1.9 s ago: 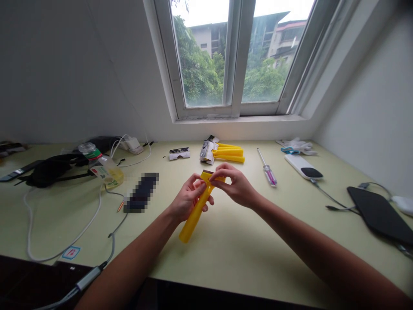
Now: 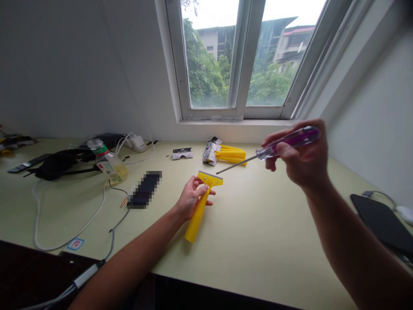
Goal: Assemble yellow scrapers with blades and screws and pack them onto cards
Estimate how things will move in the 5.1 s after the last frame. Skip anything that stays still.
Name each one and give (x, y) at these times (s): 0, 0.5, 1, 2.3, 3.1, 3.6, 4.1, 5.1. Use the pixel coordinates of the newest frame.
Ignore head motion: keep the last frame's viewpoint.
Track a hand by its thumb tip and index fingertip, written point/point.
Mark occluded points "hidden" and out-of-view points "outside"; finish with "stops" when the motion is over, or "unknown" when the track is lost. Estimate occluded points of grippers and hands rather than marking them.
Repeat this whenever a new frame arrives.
purple-handled screwdriver: (266, 152) (253, 160) (248, 160) (242, 159) (239, 161) (244, 162) (244, 165) (239, 164)
left hand: (210, 185)/(205, 182) (210, 186)/(206, 183) (209, 185)/(202, 182) (203, 180)/(195, 177) stops
right hand: (277, 142)/(297, 132) (262, 150)/(277, 142) (250, 156)/(268, 134) (255, 155)/(256, 137) (250, 160)/(253, 137) (253, 160)/(255, 143) (248, 163)/(250, 148) (248, 164)/(248, 149)

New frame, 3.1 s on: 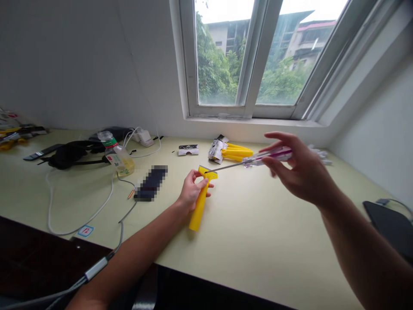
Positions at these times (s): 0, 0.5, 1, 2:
right hand: (263, 159)/(268, 136) (266, 160)/(270, 142) (261, 162)/(264, 147) (260, 163)/(260, 148)

